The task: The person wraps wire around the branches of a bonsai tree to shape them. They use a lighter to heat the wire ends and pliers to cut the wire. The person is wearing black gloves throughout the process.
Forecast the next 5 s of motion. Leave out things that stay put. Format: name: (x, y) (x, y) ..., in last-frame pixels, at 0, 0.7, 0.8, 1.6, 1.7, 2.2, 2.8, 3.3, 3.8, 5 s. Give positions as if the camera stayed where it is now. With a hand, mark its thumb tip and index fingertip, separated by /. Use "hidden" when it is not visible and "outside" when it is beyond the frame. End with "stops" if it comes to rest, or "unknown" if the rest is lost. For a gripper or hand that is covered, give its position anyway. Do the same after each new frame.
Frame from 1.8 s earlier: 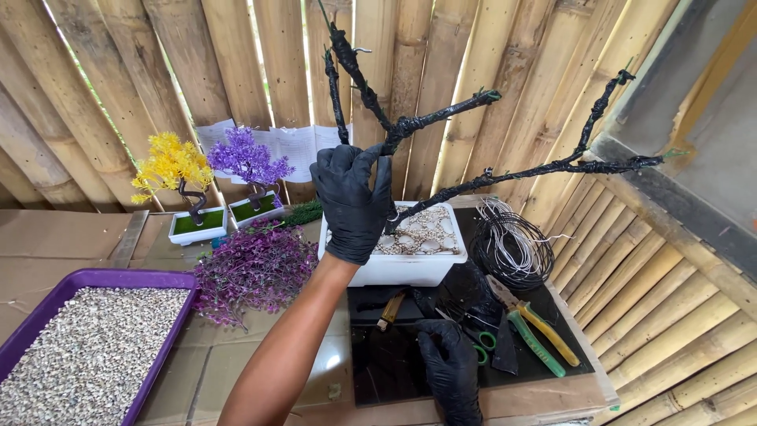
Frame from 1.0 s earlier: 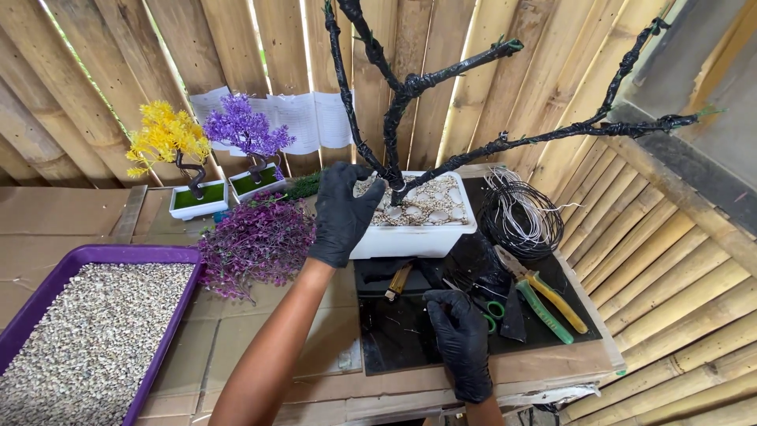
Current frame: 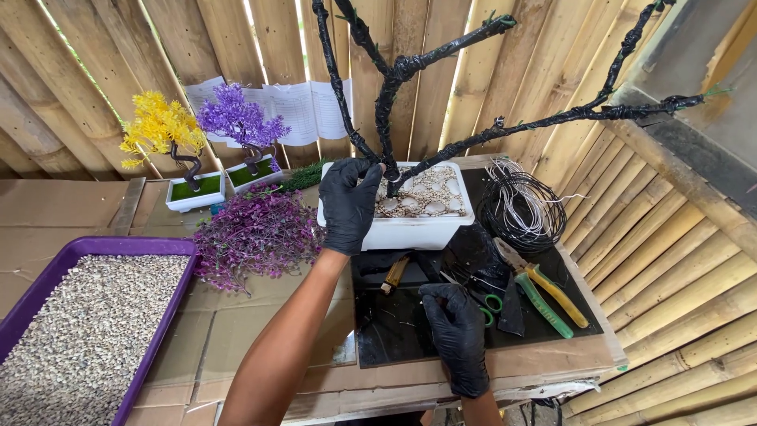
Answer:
black plastic strip: (392, 263) (389, 261) (390, 264) (375, 279) (364, 287) (316, 280) (305, 293) (330, 271) (324, 282) (345, 239)
left hand: (380, 166)/(380, 169) (367, 273)/(361, 270) (377, 271)/(369, 266) (311, 278)/(307, 271) (296, 291)/(292, 297) (245, 295)/(244, 311) (263, 331)/(269, 323) (321, 294)/(316, 283) (272, 298)/(270, 295) (357, 188)/(355, 197)
right hand: (430, 297)/(423, 291) (433, 279)/(446, 273) (430, 282)/(439, 278) (449, 268)/(453, 263) (439, 273)/(443, 266) (389, 249)/(391, 242) (393, 228)/(394, 230) (332, 293)/(329, 257) (375, 266)/(366, 260) (383, 226)/(383, 212)

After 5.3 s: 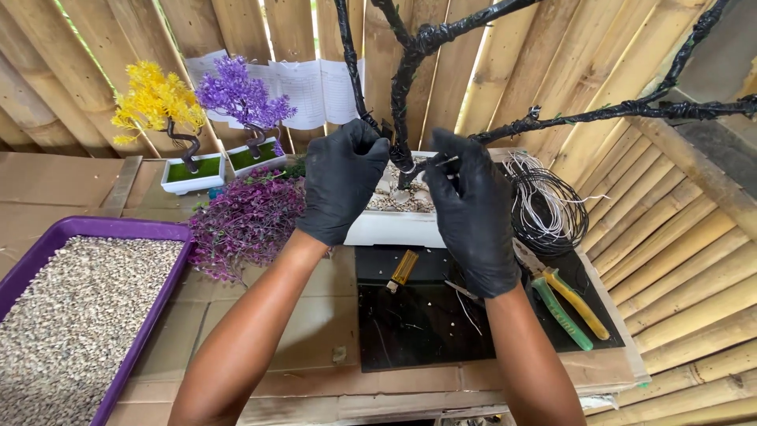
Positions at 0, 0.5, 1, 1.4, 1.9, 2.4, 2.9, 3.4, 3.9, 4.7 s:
black plastic strip: (378, 137) (331, 238) (384, 139) (391, 136) (391, 135) (387, 133) (357, 206) (360, 224) (364, 214) (400, 218)
left hand: (381, 140)/(378, 150) (381, 151)/(381, 155) (383, 145)/(378, 151) (384, 134)/(378, 146) (385, 132)/(379, 146) (387, 137)/(366, 146) (392, 131)/(380, 107) (388, 127)/(388, 116) (372, 142)/(379, 124) (380, 143)/(385, 132)
right hand: (430, 164)/(439, 130) (393, 146)/(402, 100) (390, 144)/(389, 104) (398, 143)/(401, 111) (388, 147)/(393, 125) (380, 135)/(383, 129) (413, 134)/(417, 95) (359, 202)/(364, 180) (375, 177)/(373, 162) (407, 184)/(400, 173)

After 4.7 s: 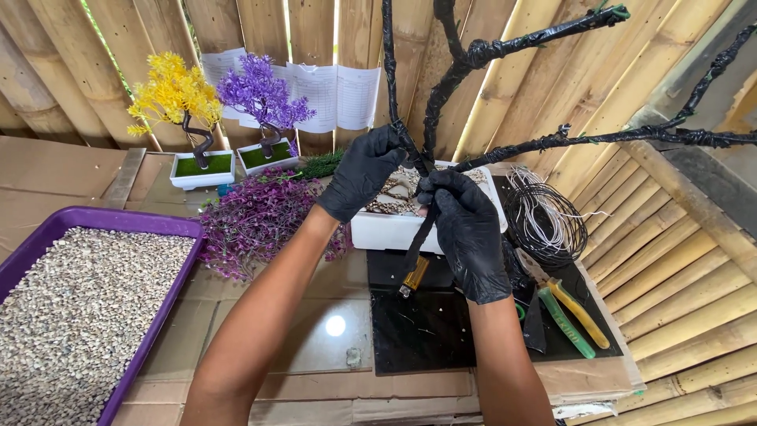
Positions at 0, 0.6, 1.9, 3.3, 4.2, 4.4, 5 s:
black plastic strip: (426, 222) (404, 229) (360, 225) (365, 224) (366, 215) (409, 152) (413, 147)
left hand: (407, 149)/(413, 138) (407, 149)/(410, 141) (404, 162)/(406, 157) (414, 149)/(407, 128) (411, 148)/(416, 129) (402, 145)/(402, 121) (416, 105)/(414, 102)
right hand: (438, 189)/(431, 178) (403, 204)/(404, 196) (365, 196)/(367, 212) (413, 158)/(426, 134) stops

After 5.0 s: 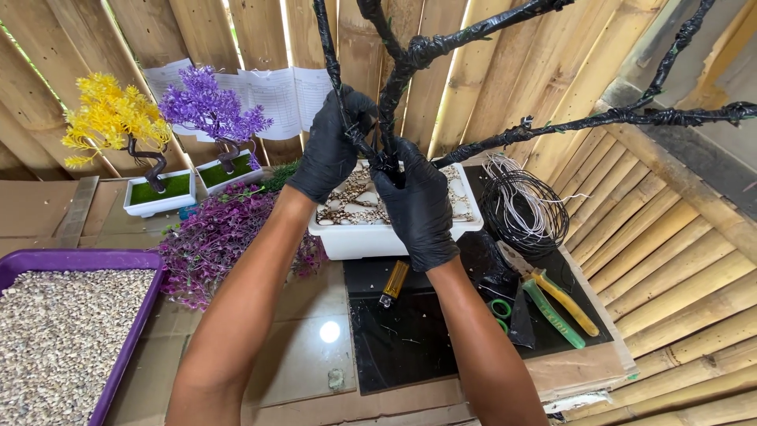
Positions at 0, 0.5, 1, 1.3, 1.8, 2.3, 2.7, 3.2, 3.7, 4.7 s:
black plastic strip: (371, 154) (372, 135) (369, 152) (382, 161) (383, 156) (390, 161) (394, 158) (397, 155) (408, 143) (393, 144)
left hand: (370, 108)/(368, 105) (387, 107)/(378, 86) (350, 168)/(347, 165) (376, 163)/(373, 164) (378, 157)/(376, 161) (379, 158)/(374, 168) (380, 157)/(375, 171) (379, 159)/(372, 175) (376, 161)/(370, 176) (371, 159)/(341, 189)
right hand: (374, 166)/(383, 139) (369, 166)/(379, 143) (366, 166)/(377, 145) (369, 163)/(378, 147) (367, 165)/(376, 150) (386, 180)/(394, 139) (390, 184)/(399, 142) (388, 183)/(404, 140) (401, 185)/(415, 153) (392, 152)/(398, 127)

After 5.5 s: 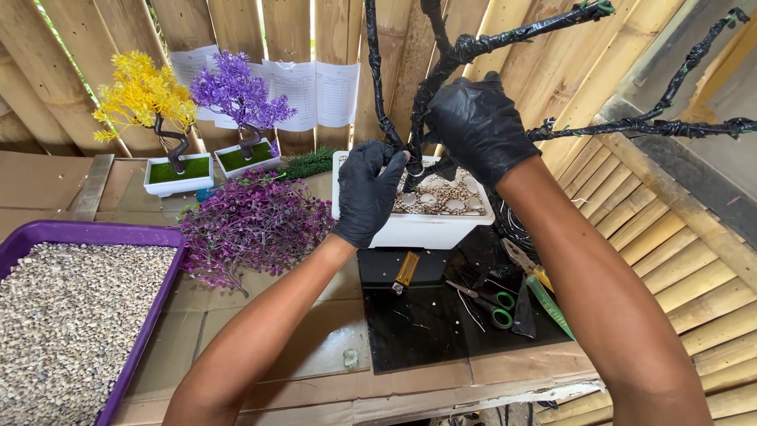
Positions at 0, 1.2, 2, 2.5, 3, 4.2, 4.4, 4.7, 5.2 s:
black plastic strip: (435, 154) (430, 147) (421, 163) (424, 174) (408, 174) (398, 163) (394, 162) (394, 154) (400, 149)
left hand: (405, 153)/(397, 166) (408, 150)/(405, 156) (406, 152)/(403, 155) (406, 151)/(399, 159) (381, 141)/(378, 146) (373, 164)/(375, 168) (372, 160)/(368, 165) (374, 142)/(366, 150) (393, 116)/(390, 115)
right hand: (437, 138)/(444, 120) (454, 147)/(456, 140) (442, 184)/(444, 174) (415, 196)/(431, 198) (392, 195)/(401, 203) (428, 181)/(437, 161) (413, 172)/(434, 140) (407, 164)/(424, 143) (414, 165)/(423, 145)

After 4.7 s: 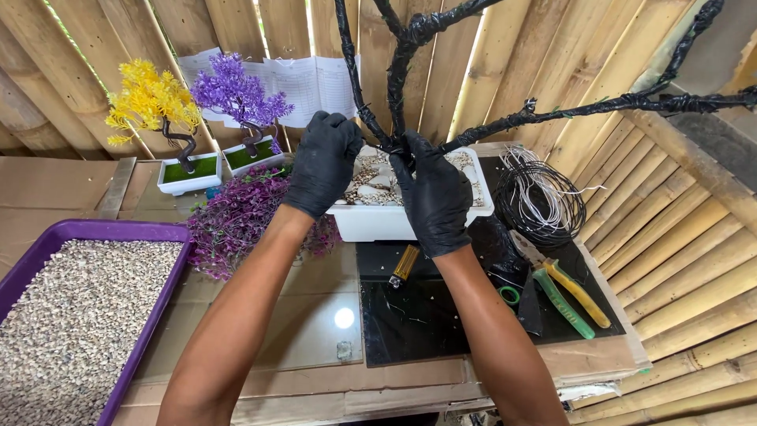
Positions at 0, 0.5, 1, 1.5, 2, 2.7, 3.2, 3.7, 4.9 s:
black plastic strip: (378, 146) (387, 140) (390, 125) (393, 124) (401, 128) (407, 126) (415, 120) (409, 122) (406, 115)
left hand: (360, 134)/(352, 143) (380, 107)/(378, 106) (401, 97)/(409, 92) (411, 102)/(416, 99) (409, 100)/(412, 107) (401, 98)/(407, 78) (396, 165)/(400, 136) (399, 150)/(395, 150) (400, 149)/(388, 155)
right hand: (390, 155)/(407, 133) (398, 156)/(405, 135) (417, 99)/(418, 108) (432, 105)/(422, 83) (400, 102)/(387, 105) (430, 109)/(431, 107) (441, 98)/(439, 98) (416, 123)/(413, 111) (411, 118)/(424, 102)

